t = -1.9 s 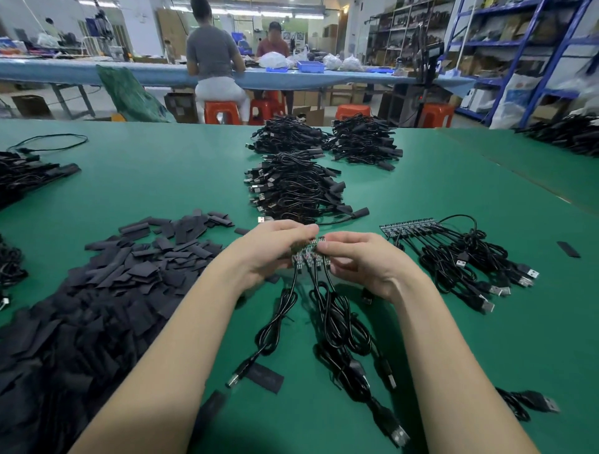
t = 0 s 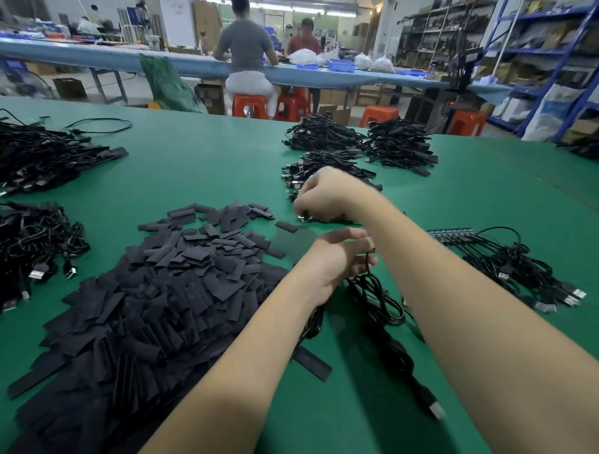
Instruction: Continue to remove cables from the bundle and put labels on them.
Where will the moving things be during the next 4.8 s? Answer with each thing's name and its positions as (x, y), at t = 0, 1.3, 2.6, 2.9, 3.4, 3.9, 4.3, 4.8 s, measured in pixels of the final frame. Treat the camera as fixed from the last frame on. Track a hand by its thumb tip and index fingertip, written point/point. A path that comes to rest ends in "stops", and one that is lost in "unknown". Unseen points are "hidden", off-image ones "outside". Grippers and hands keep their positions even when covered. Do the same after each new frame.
black coiled USB cable: (376, 300) (353, 285) (364, 281) (364, 284) (373, 238) (355, 173) (346, 178) hidden
black coiled USB cable: (384, 339) (384, 339) (384, 339) (384, 339) (384, 339) (384, 339) (384, 339) (373, 326)
black coiled USB cable: (398, 360) (398, 360) (398, 360) (398, 360) (398, 360) (398, 360) (398, 360) (375, 362)
flat black label sleeve: hidden (386, 228) (381, 218) (378, 217) (416, 202) (380, 172) hidden hidden
left hand: (370, 243)/(372, 238) (369, 246)/(374, 248) (369, 234)/(366, 225) (370, 234)/(366, 224) (378, 237)/(368, 222) (347, 178)/(353, 168) (334, 190)/(341, 181) (335, 228)/(334, 229)
right hand: (301, 210)/(302, 215) (382, 226)/(377, 219) (378, 213)/(384, 199) (377, 213)/(380, 201) (433, 200)/(429, 200) (395, 222)/(387, 223) (382, 228)/(373, 230) (336, 271)/(344, 259)

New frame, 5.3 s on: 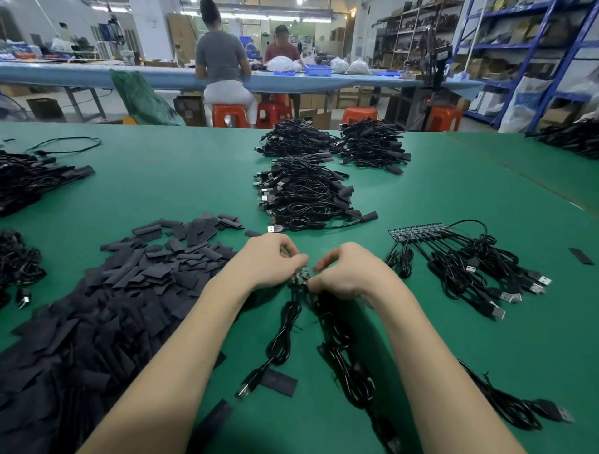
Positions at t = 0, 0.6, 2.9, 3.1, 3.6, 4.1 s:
black coiled USB cable: (339, 330) (343, 314) (341, 332) (344, 332) stops
black coiled USB cable: (352, 377) (348, 364) (333, 356) stops
black coiled USB cable: (280, 344) (298, 326) (293, 362) stops
flat black label sleeve: hidden hidden hidden (338, 196) (367, 208) (362, 209)
left hand: (308, 255)/(300, 259) (322, 238)/(327, 234) (324, 233)/(323, 236) (330, 230)/(331, 236) (335, 236)/(336, 246) (334, 234)/(335, 245)
right hand: (305, 285)/(313, 274) (324, 234)/(322, 233) (270, 204)/(272, 206) (333, 189)/(342, 187) (361, 207)/(363, 205) (355, 210)/(362, 204)

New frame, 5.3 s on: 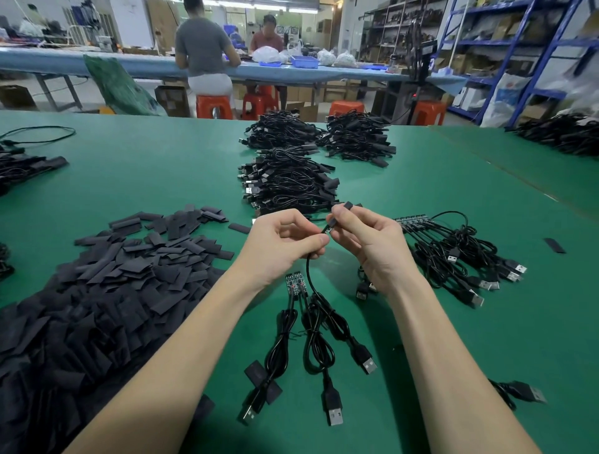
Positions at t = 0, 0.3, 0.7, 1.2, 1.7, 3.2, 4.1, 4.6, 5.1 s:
black coiled USB cable: (333, 320) (333, 319) (334, 320) (335, 319) (344, 257) hidden hidden hidden hidden
black coiled USB cable: (317, 348) (317, 348) (317, 348) (317, 348) (317, 348) (322, 323) (316, 309) (315, 306) (315, 303)
black coiled USB cable: (278, 355) (278, 355) (278, 355) (278, 355) (278, 355) (287, 327) (271, 331) (263, 334) (263, 334)
flat black label sleeve: (341, 213) (335, 216) (336, 211) (336, 211) (385, 174) hidden hidden hidden hidden
flat black label sleeve: hidden hidden hidden hidden hidden hidden hidden (226, 260) (259, 215)
left hand: (324, 243)/(317, 239) (326, 240)/(318, 235) (330, 229)/(322, 227) (331, 230)/(324, 228) (352, 214)/(354, 213) (313, 242)/(310, 238) (321, 242)/(322, 241) unknown
right hand: (336, 210)/(333, 213) (328, 215)/(326, 218) (333, 206)/(338, 196) (333, 207)/(338, 197) (398, 170)/(402, 170) (308, 244)/(308, 239) (319, 230)/(323, 228) (220, 260)/(229, 245) (264, 210)/(269, 211)

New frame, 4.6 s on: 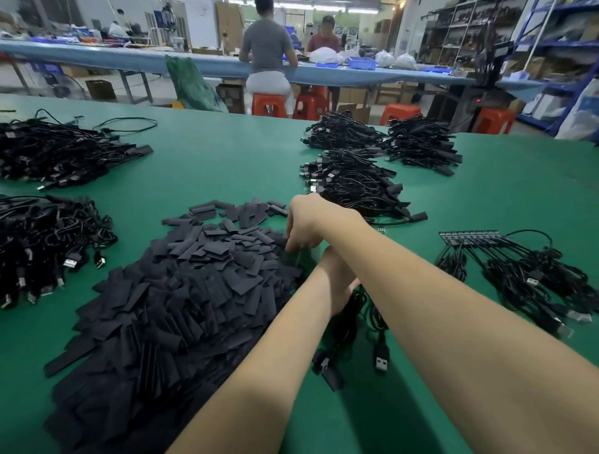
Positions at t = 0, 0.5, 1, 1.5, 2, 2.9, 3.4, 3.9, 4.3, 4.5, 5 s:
black coiled USB cable: (382, 308) (382, 305) (364, 308) (357, 316) (350, 316) (361, 294) (364, 289) (372, 287) (369, 287) (370, 288) (410, 201)
flat black label sleeve: (291, 253) (329, 213) (433, 222) (427, 233) (426, 242) (422, 235) (416, 233) (412, 227) (412, 230) (412, 232) (448, 178)
right hand: (287, 251)/(295, 239) (335, 208)/(339, 210) (425, 224)/(425, 216) (419, 239)/(419, 228) (415, 255)/(418, 238) (421, 234)/(416, 235) (410, 235)/(401, 234) (417, 222)/(412, 210) (418, 223)/(414, 213) (420, 220)/(420, 215) (480, 208)/(474, 210)

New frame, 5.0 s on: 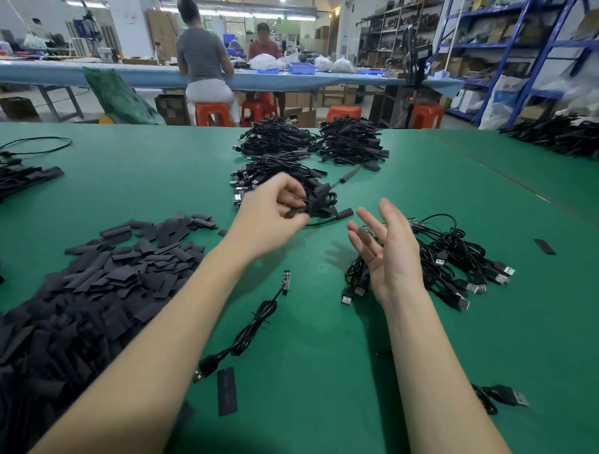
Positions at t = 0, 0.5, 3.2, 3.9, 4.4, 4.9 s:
black coiled USB cable: (314, 201) (291, 183) hidden hidden hidden hidden
black coiled USB cable: (248, 334) (248, 334) (247, 321) (259, 312) (256, 311) (248, 314)
flat black label sleeve: hidden hidden (234, 220) (296, 245) (320, 234) (327, 223)
left hand: (304, 216)/(302, 199) (270, 187)/(280, 184) (298, 262)/(292, 260) (290, 245)/(287, 241) (290, 244)/(289, 239) (298, 251)/(302, 249)
right hand: (381, 201)/(381, 203) (342, 218)/(338, 218) (241, 216)/(235, 221) (292, 254)/(299, 255) (314, 244)/(317, 235) (325, 228)/(325, 218)

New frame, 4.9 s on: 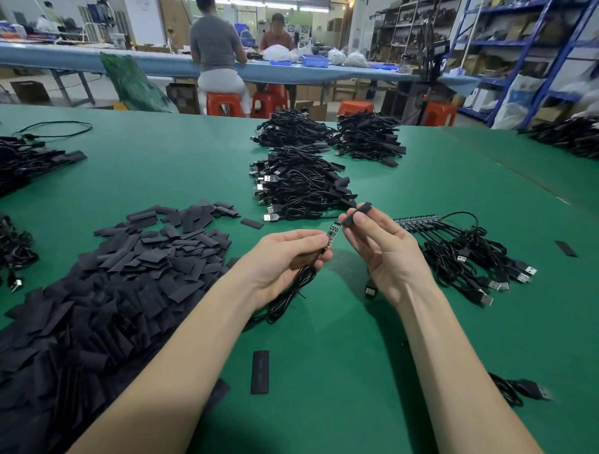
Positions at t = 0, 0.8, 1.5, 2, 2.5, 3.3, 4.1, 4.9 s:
black coiled USB cable: (285, 298) (277, 295) (300, 269) (305, 267) (306, 267) (305, 263) (310, 262) (318, 242)
flat black label sleeve: (357, 214) (345, 227) (353, 227) (349, 228) (349, 230) (340, 228) stops
left hand: (326, 241)/(329, 239) (328, 245)/(327, 241) (330, 251)/(328, 246) (333, 250)/(333, 245) (333, 250)/(334, 241) (328, 246)/(324, 238) (331, 243)/(327, 237) (335, 245)/(327, 235)
right hand: (355, 219)/(354, 209) (346, 232)/(338, 215) (349, 227)/(347, 220) (346, 229)/(339, 223) (343, 235)/(336, 228) (332, 233)/(323, 231) (337, 229)/(339, 211) (343, 225)/(350, 212)

